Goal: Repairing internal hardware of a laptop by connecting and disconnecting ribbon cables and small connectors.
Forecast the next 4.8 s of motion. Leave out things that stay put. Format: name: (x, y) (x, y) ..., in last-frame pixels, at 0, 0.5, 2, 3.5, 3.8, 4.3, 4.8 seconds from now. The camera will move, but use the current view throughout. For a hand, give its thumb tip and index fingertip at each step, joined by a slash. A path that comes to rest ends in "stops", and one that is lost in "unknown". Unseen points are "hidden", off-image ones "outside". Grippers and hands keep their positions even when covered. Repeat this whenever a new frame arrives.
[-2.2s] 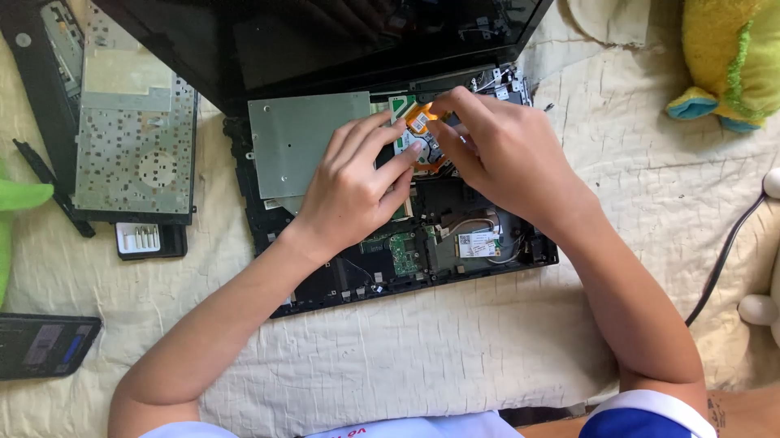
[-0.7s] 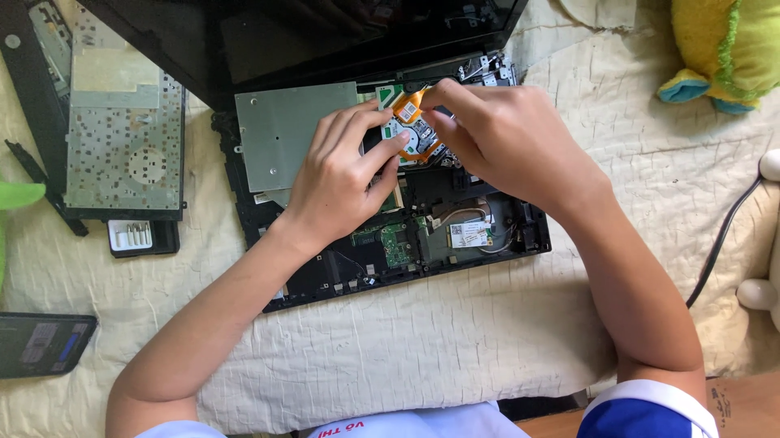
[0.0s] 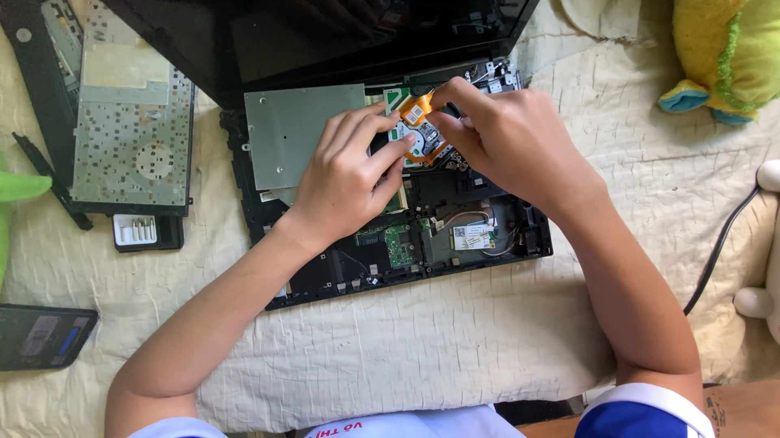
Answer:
right hand: (439, 114)/(445, 101) (435, 127)/(435, 103) (450, 133)/(437, 109) (434, 135)/(432, 117) (435, 136)/(438, 108) (439, 142)/(424, 116) (434, 137)/(436, 105)

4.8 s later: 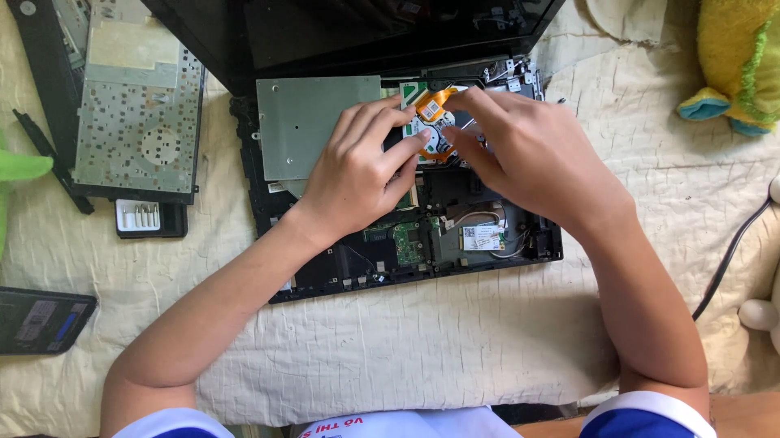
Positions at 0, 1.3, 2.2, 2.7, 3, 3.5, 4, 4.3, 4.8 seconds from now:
right hand: (451, 131)/(454, 99) (457, 140)/(444, 113) (447, 131)/(457, 105) (467, 140)/(444, 105) (485, 141)/(465, 109) (482, 141)/(464, 110) (470, 116)/(481, 115) (479, 130)/(465, 101) (472, 129)/(477, 105)

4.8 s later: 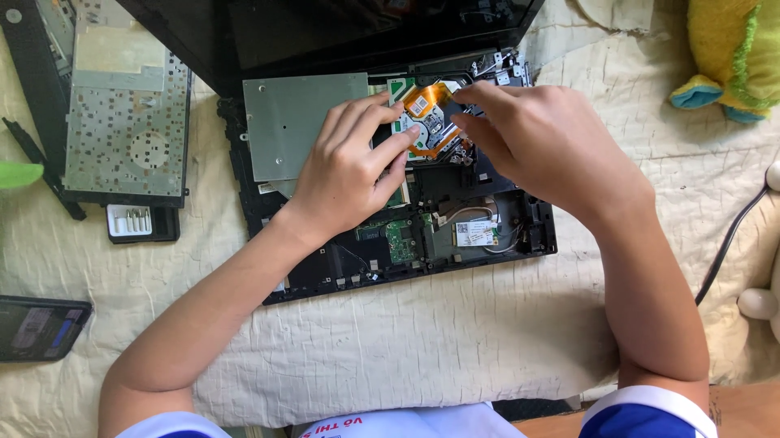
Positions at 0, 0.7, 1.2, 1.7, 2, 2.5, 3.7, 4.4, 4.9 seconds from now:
right hand: (463, 122)/(467, 97) (461, 119)/(466, 86) (479, 135)/(449, 97) (465, 130)/(450, 99) (461, 132)/(449, 99) (465, 135)/(442, 104) (469, 137)/(445, 104) (463, 131)/(458, 107) (470, 142)/(439, 107)

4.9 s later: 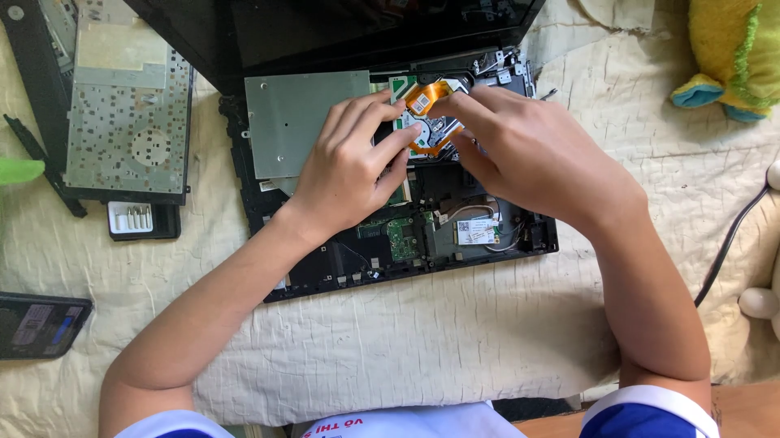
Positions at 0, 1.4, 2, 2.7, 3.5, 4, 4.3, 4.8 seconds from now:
left hand: (400, 150)/(416, 127) (402, 148)/(418, 127) (403, 146)/(416, 127) (401, 146)/(412, 133) (406, 149)/(411, 86) stops
right hand: (471, 141)/(441, 106) (461, 133)/(457, 108) (455, 145)/(439, 119) (428, 141)/(439, 139) (441, 147)/(430, 123) (446, 150)/(433, 122) (441, 154)/(425, 127) (440, 150)/(436, 135)

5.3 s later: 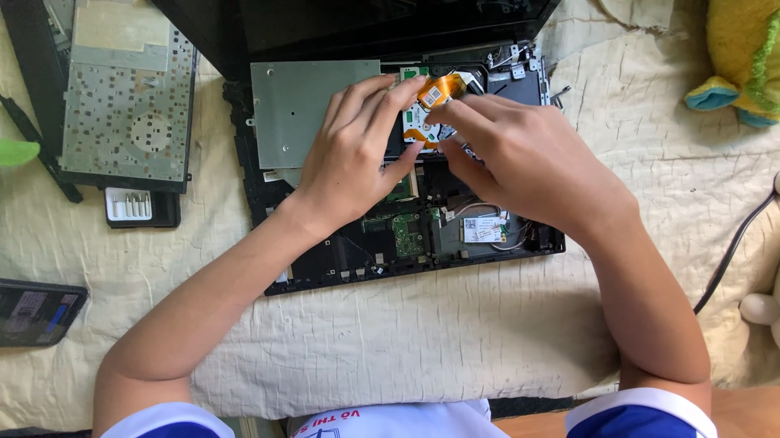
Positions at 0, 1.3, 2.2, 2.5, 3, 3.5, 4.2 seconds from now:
right hand: (455, 144)/(440, 113) (433, 136)/(441, 116) (442, 140)/(425, 110) (440, 138)/(425, 108) (442, 134)/(446, 125) (447, 132)/(428, 98) (442, 128)/(433, 110)

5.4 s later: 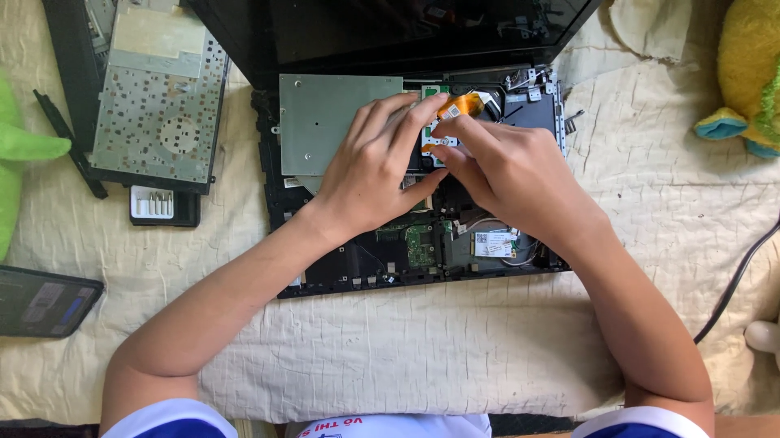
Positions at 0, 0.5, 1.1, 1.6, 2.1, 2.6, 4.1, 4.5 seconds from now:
right hand: (442, 150)/(445, 132) (454, 155)/(440, 128) (451, 152)/(445, 135) (455, 153)/(450, 130) (484, 160)/(472, 136) (472, 161)/(465, 143) (476, 161)/(455, 126) (463, 163)/(460, 132)

